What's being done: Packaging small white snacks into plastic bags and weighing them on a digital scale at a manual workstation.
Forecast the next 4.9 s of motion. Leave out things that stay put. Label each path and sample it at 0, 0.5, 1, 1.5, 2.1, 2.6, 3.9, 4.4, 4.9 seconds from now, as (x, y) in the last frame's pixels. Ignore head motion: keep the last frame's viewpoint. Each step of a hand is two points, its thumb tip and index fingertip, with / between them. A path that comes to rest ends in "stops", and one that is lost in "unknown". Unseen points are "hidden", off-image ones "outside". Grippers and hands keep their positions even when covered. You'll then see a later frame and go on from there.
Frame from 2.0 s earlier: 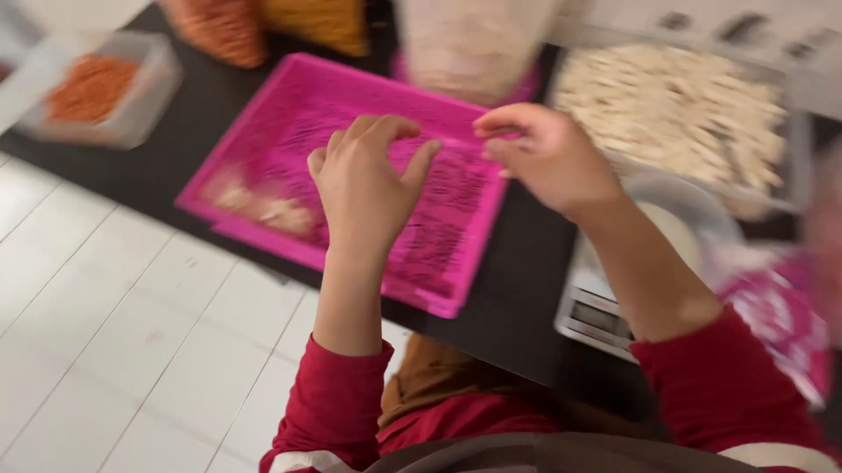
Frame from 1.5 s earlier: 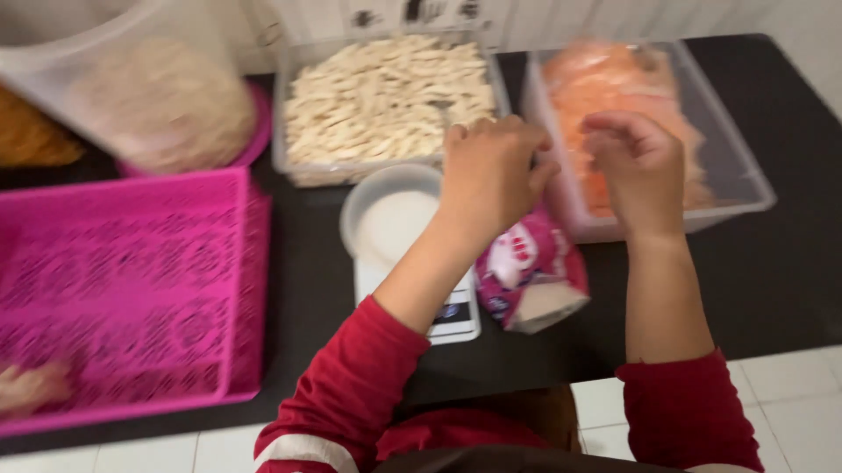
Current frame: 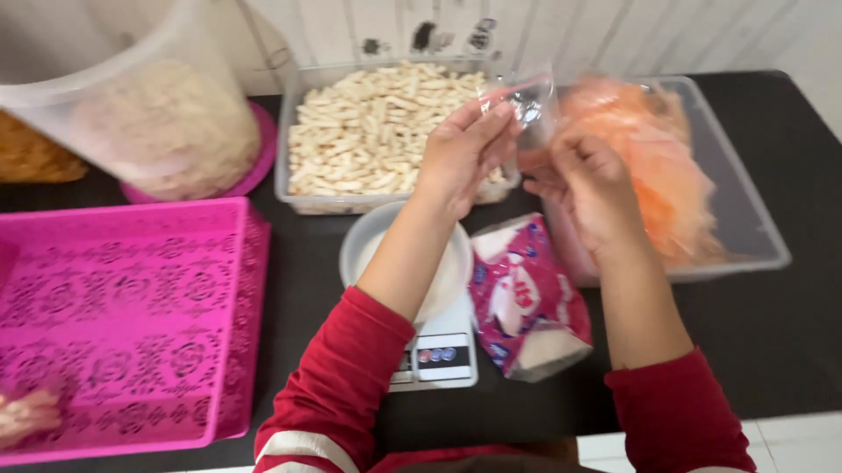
small clear zip bag with red seal: (524, 112) (389, 107) (386, 129) (388, 127) (380, 135) (363, 131) (350, 125) (353, 126) (366, 133)
metal spoon: (448, 154) (448, 154) hidden hidden hidden hidden (454, 123) (452, 118) (446, 94)
left hand: (510, 106)/(505, 95) (386, 116)/(365, 125) (390, 126)/(375, 118) (391, 121)/(387, 138) (407, 145)/(387, 102) (398, 144)/(379, 104) (380, 127)/(351, 103) (388, 132)/(354, 103) (397, 145)/(369, 103)
right hand: (556, 143)/(557, 150) (415, 101)/(415, 87) (397, 125)/(404, 112) (399, 110)/(410, 105) (410, 117)/(389, 114) (390, 128)/(367, 105) (463, 106)/(456, 116) (488, 98)/(477, 102) (484, 65)/(471, 78)

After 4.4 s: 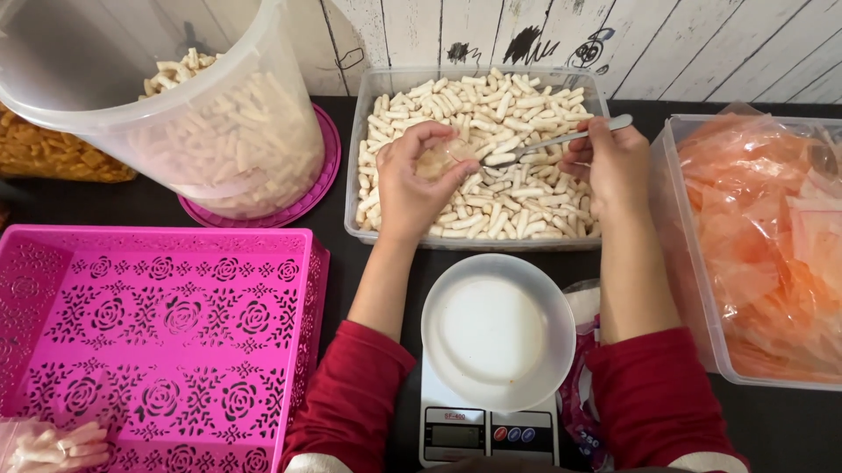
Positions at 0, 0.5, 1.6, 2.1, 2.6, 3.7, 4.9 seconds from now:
small clear zip bag with red seal: (443, 156) (453, 162) (445, 150) (448, 151) (460, 163) (459, 161) (458, 153)
metal spoon: (547, 143) (561, 127) (539, 151) (557, 138) (569, 128) (548, 122) (552, 150)
left hand: (483, 167)/(449, 130) (487, 178)/(461, 127) (476, 157)/(440, 117) (482, 160)/(444, 116) (492, 177)/(466, 130) (492, 173)/(461, 124) (490, 174)/(446, 123)
right hand: (596, 124)/(580, 128) (619, 97)/(597, 111) (567, 133)/(553, 141) (603, 120)/(590, 126) (618, 99)/(598, 114) (598, 100)/(583, 107) (591, 133)/(576, 139)

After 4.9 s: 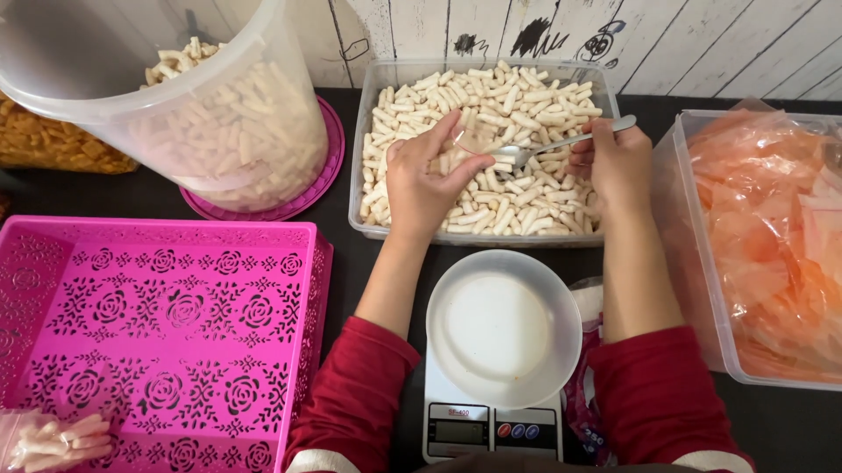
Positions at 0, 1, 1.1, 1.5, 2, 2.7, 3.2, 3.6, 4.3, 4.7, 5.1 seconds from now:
small clear zip bag with red seal: (466, 145) (472, 157) (469, 155) (468, 143) (451, 142) (481, 155) (491, 180) (501, 167) (497, 276) stops
metal spoon: (560, 143) (552, 125) (576, 114) (602, 99) (536, 147) (517, 200) stops
left hand: (498, 167)/(454, 114) (508, 181)/(478, 121) (503, 175)/(473, 122) (490, 162)/(461, 114) (485, 159)/(448, 110) (457, 126)/(502, 107) (508, 157)/(503, 138) (501, 152)/(492, 138) (482, 251)/(476, 244) (435, 254)/(424, 231) (442, 263)/(432, 244)
right hand: (600, 126)/(584, 133) (594, 105)/(573, 112) (628, 95)/(609, 100) (670, 78)/(649, 84) (535, 143)/(531, 133) (535, 128)/(530, 110) (503, 147)/(503, 137) (529, 138)/(531, 130) (515, 249)/(519, 237) (584, 265)/(598, 238) (595, 280)/(603, 254)

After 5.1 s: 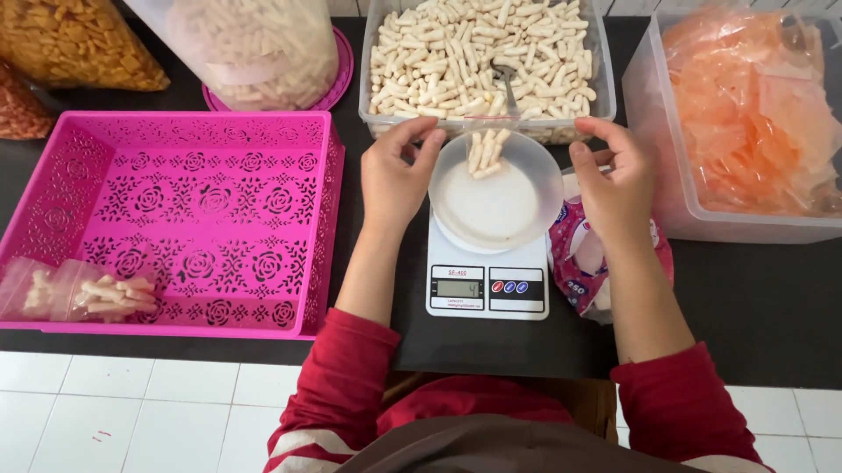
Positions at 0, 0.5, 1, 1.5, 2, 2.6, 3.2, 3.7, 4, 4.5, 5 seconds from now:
small clear zip bag with red seal: (487, 148) (486, 149) (414, 179) (144, 253) (138, 287) (148, 289) (133, 291) stops
left hand: (440, 135)/(432, 120) (472, 125)/(466, 120) (407, 159)/(401, 155) (137, 253)/(130, 256) (132, 277)/(124, 283) (138, 283)/(134, 283) (243, 195)/(212, 168) (692, 116)/(682, 102) (725, 137)/(759, 115) (719, 153)/(713, 150) (734, 141)/(723, 141)
right hand: (573, 145)/(580, 121) (584, 135)/(586, 115) (425, 146)/(419, 137) (163, 223)/(142, 227) (125, 293)/(111, 244) (156, 298)/(140, 265) (258, 164)/(251, 139) (736, 97)/(740, 87) (757, 145)/(789, 131) (732, 158)/(749, 158) (792, 148)/(777, 139)

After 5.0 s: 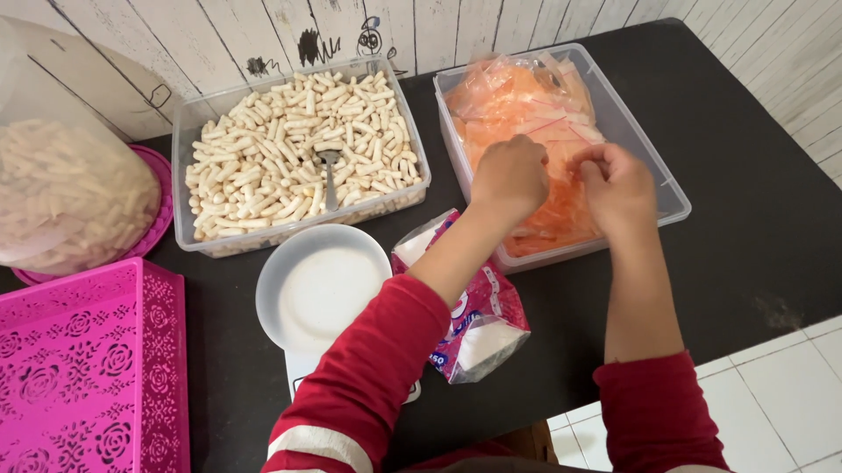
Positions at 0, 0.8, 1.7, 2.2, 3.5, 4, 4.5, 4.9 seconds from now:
small clear zip bag with red seal: (563, 160) (599, 128) (274, 130) (274, 157) (241, 150) stops
left hand: (542, 170)/(537, 169) (583, 146)/(573, 152) (275, 139)/(265, 146) (294, 158)/(270, 137) (266, 157)/(244, 132) stops
right hand: (584, 167)/(573, 161) (608, 140)/(618, 123) (292, 124)/(291, 86) (297, 134)/(296, 131) (339, 216)/(340, 195) (334, 223)/(335, 216) (344, 187)/(333, 180) (332, 199)/(319, 190)

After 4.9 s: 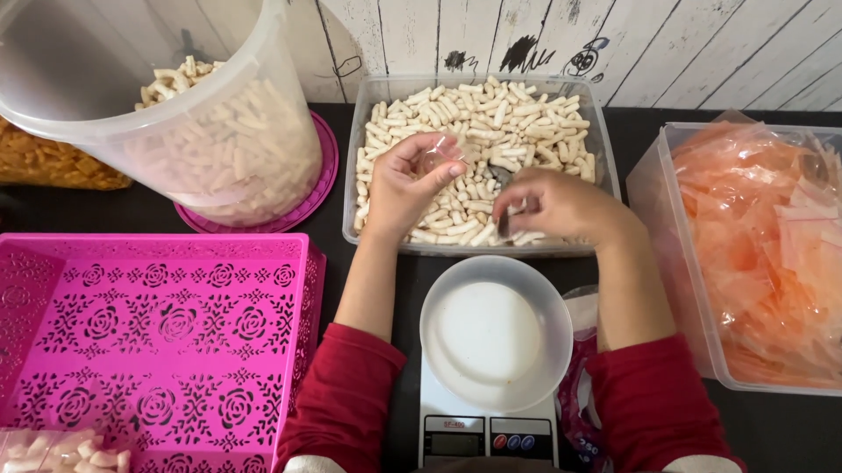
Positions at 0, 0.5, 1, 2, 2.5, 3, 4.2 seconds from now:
small clear zip bag with red seal: (441, 154) (442, 158) (450, 158) (456, 159) (457, 162) (458, 162) (442, 147)
metal spoon: (504, 202) (537, 159) (550, 145) (525, 138) (532, 134) (534, 132) (541, 155)
left hand: (466, 167)/(451, 134) (477, 173)/(454, 140) (484, 180)/(456, 139) (489, 175)/(457, 126) (489, 173)/(453, 123) (494, 181)/(449, 122) (471, 172)/(436, 125)
right hand: (508, 227)/(495, 213) (564, 137)/(549, 149) (606, 121)/(590, 130) (569, 121)/(552, 125) (587, 117)/(570, 123) (585, 120)/(565, 122) (578, 137)/(564, 144)

